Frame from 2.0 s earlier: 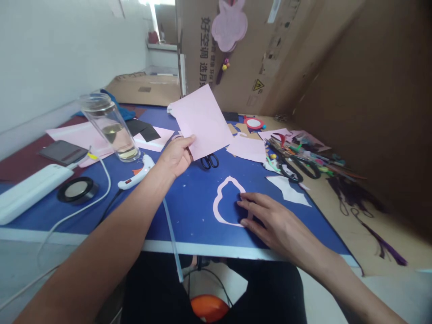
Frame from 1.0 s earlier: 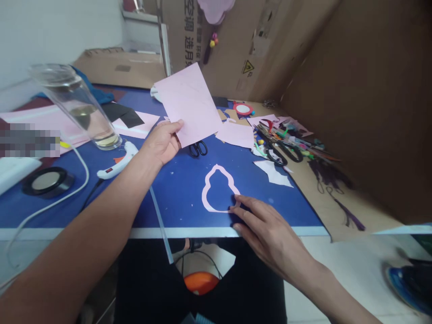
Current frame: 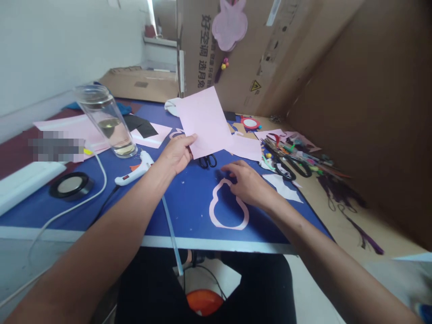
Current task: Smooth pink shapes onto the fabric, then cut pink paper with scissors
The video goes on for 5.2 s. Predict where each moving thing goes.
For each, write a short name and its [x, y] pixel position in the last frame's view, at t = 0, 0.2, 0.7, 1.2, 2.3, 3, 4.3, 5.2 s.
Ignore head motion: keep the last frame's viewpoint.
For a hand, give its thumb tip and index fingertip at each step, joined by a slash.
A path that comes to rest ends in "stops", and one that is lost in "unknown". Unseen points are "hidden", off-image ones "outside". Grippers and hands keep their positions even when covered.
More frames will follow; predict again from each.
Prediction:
large pink paper sheet: [204, 121] [204, 121] [215, 141] [222, 167] [228, 174] stops
pink scalloped paper outline: [228, 204] [229, 204] [238, 185] [249, 160] [196, 136] [209, 139] [206, 144] [204, 145]
left hand: [199, 136]/[200, 130] [199, 136]/[201, 128] [206, 149]/[207, 141] [213, 154]/[207, 152] [195, 124]/[198, 118] [202, 131]/[203, 130] [199, 121]/[201, 128] [192, 117]/[196, 125]

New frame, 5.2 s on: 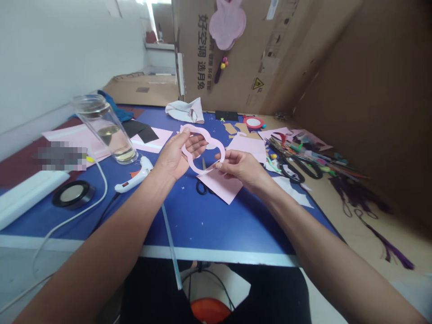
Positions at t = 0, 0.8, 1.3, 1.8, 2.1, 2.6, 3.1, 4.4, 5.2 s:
pink scalloped paper outline: [203, 149] [203, 150] [208, 154] [211, 157] [224, 143] [229, 135] [228, 135] [358, 102] [306, 111]
left hand: [190, 122]/[195, 129] [191, 123]/[197, 131] [201, 127]/[204, 136] [209, 132]/[211, 141] [210, 136]/[213, 139] [215, 144]/[217, 143] [215, 147]/[218, 146] [182, 129]/[183, 125] [167, 131]/[166, 125]
right hand: [212, 167]/[215, 159] [217, 156]/[219, 160] [220, 156]/[223, 156] [217, 157]/[224, 159] [230, 143]/[235, 149] [237, 137]/[243, 145] [236, 139]/[242, 147] [357, 104]/[368, 106] [310, 115]/[314, 114]

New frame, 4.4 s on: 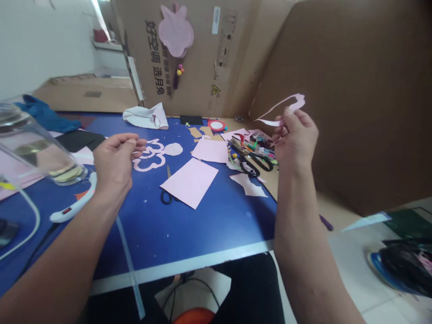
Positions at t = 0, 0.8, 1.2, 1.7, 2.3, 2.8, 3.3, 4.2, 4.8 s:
pink scalloped paper outline: [282, 110] [248, 118] [242, 123] [243, 121] [187, 148] [163, 166] [166, 172] [167, 171] [154, 160]
left hand: [136, 140]/[136, 137] [119, 144]/[117, 137] [130, 153]/[131, 145] [150, 157]/[155, 150] [177, 166]/[185, 154] [164, 146]/[171, 158] [167, 151]/[174, 165] [165, 146]/[166, 152] [150, 140]/[154, 145]
right hand: [282, 111]/[289, 113] [251, 121]/[254, 121] [243, 125]/[247, 126] [240, 125]/[245, 126] [192, 144]/[198, 144] [183, 154]/[188, 144] [177, 156]/[178, 155] [180, 153]/[184, 160] [216, 159]/[215, 145]

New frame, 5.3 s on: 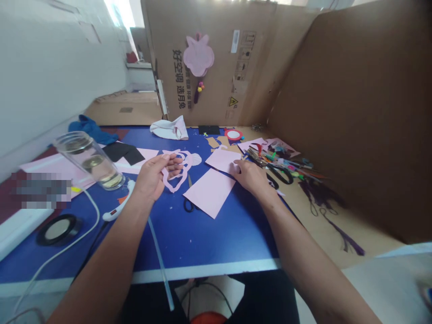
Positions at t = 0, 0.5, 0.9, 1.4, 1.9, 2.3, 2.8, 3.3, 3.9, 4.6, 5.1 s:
pink scalloped paper outline: [175, 172] [173, 172] [173, 171] [171, 168] [176, 171] [174, 170] [175, 172] [224, 188] [248, 195] stops
small pink paper sheet: [224, 161] [222, 159] [230, 148] [248, 137] [252, 142] [257, 143] [235, 147] stops
pink scalloped paper outline: hidden hidden [227, 157] [227, 157] [227, 157] [227, 157] [227, 157] [227, 157] [223, 155] [225, 153] [199, 154]
left hand: [173, 154]/[175, 157] [170, 153]/[173, 157] [170, 152]/[173, 156] [169, 152]/[173, 156] [171, 153]/[174, 156] [168, 151]/[173, 156] [168, 151]/[173, 156] [192, 169]/[194, 168] [197, 180]/[201, 182] [197, 180]/[201, 181] [194, 163]/[198, 166]
right hand: [234, 169]/[233, 166] [235, 168]/[233, 169] [244, 157]/[243, 156] [260, 149]/[258, 147] [265, 153]/[263, 151] [268, 155]/[267, 154] [212, 162]/[213, 148] [231, 182]/[228, 176] [227, 166]/[225, 164] [231, 152]/[230, 155] [215, 158]/[219, 162]

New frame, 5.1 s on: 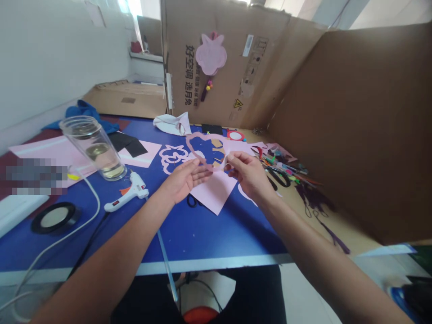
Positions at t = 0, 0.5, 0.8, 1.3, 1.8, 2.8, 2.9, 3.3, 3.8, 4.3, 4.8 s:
pink scalloped paper outline: [248, 193] [248, 193] [261, 192] [271, 186] [294, 186] stops
pink scalloped paper outline: [208, 151] [204, 194] [204, 194] [204, 194] [204, 194] [207, 194] [207, 195] [199, 193] [199, 190] [202, 184] [217, 176]
left hand: [202, 160]/[205, 163] [197, 162]/[195, 164] [198, 163]/[197, 164] [192, 160]/[192, 161] [193, 160]/[192, 161] [202, 185]/[199, 182] [202, 187]/[200, 182] [194, 182]/[197, 174] [201, 179]/[200, 170] [204, 173]/[200, 167] [201, 171]/[200, 168]
right hand: [226, 156]/[228, 161] [262, 169]/[261, 168] [260, 183]/[262, 183] [271, 173]/[277, 178] [293, 174]/[300, 178] [220, 177]/[213, 177] [221, 176]/[213, 176] [222, 176]/[214, 175] [221, 176]/[214, 174] [216, 170]/[216, 171] [225, 164]/[229, 167]

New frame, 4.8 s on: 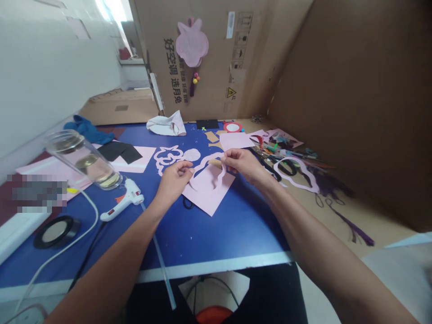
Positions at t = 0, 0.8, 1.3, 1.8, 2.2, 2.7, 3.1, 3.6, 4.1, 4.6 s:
pink scalloped paper outline: [208, 174] [233, 155] [236, 166] [232, 185] [229, 183] [220, 184] [223, 183] [221, 182] [220, 182] [224, 191]
left hand: [194, 171]/[193, 167] [201, 182]/[198, 172] [204, 185]/[198, 171] [195, 183]/[196, 168] [199, 184]/[199, 172] [200, 183]/[200, 175] [200, 184]/[200, 176] stops
right hand: [217, 160]/[223, 163] [239, 142]/[243, 145] [241, 145]/[245, 146] [228, 167]/[236, 167] [226, 167]/[232, 164] [221, 166]/[225, 163] [224, 164]/[229, 161] [222, 164]/[227, 161] [216, 166]/[218, 165] [213, 171]/[214, 173]

